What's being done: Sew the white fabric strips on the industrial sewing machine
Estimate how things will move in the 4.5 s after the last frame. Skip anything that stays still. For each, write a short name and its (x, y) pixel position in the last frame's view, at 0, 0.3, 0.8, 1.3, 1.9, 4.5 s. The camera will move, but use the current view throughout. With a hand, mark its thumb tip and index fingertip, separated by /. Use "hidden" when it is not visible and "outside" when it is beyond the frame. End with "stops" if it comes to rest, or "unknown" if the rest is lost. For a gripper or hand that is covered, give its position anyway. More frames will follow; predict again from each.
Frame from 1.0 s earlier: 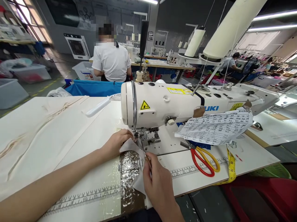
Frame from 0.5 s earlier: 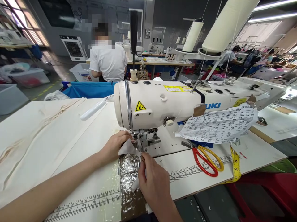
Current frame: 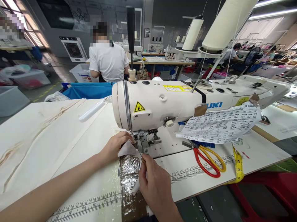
sheer white fabric piece: (132, 153) (131, 153) (132, 153) (133, 152) (135, 160) (137, 193)
left hand: (132, 145)/(133, 144) (132, 145)/(133, 144) (132, 143)/(133, 143) (132, 140)/(132, 143) (131, 145)/(135, 147) (128, 151)/(136, 150)

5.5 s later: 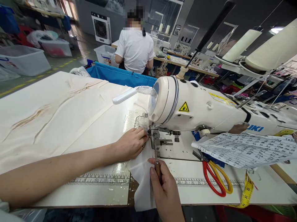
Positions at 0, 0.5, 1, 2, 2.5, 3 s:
wooden-handled awl: (157, 166) (151, 168) (159, 159) (156, 152) stops
sheer white fabric piece: (142, 173) (138, 171) (145, 158) (145, 151) stops
left hand: (144, 143)/(148, 140) (147, 143)/(145, 142) (145, 133)/(146, 137) (145, 133)/(148, 136) (142, 133)/(145, 136) (144, 132)/(145, 136)
right hand: (152, 165)/(148, 162) (145, 168)/(141, 157) (159, 161)/(155, 153) (160, 156)/(153, 149) stops

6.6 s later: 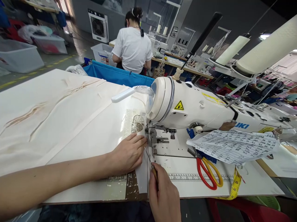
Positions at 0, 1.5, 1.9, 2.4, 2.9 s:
wooden-handled awl: (154, 170) (165, 170) (166, 170) (166, 170) (162, 165)
sheer white fabric piece: (143, 165) (144, 149) (141, 134) (139, 128) (137, 122)
right hand: (155, 173)/(150, 165) (160, 167)/(157, 166) (161, 166)/(158, 164) (161, 167)/(159, 164) (159, 165)/(159, 156)

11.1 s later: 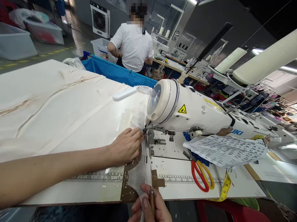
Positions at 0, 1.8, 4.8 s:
sheer white fabric piece: (139, 173) (137, 161) (145, 173)
left hand: (140, 147)/(144, 138) (138, 135)/(141, 137) (135, 144)/(144, 139)

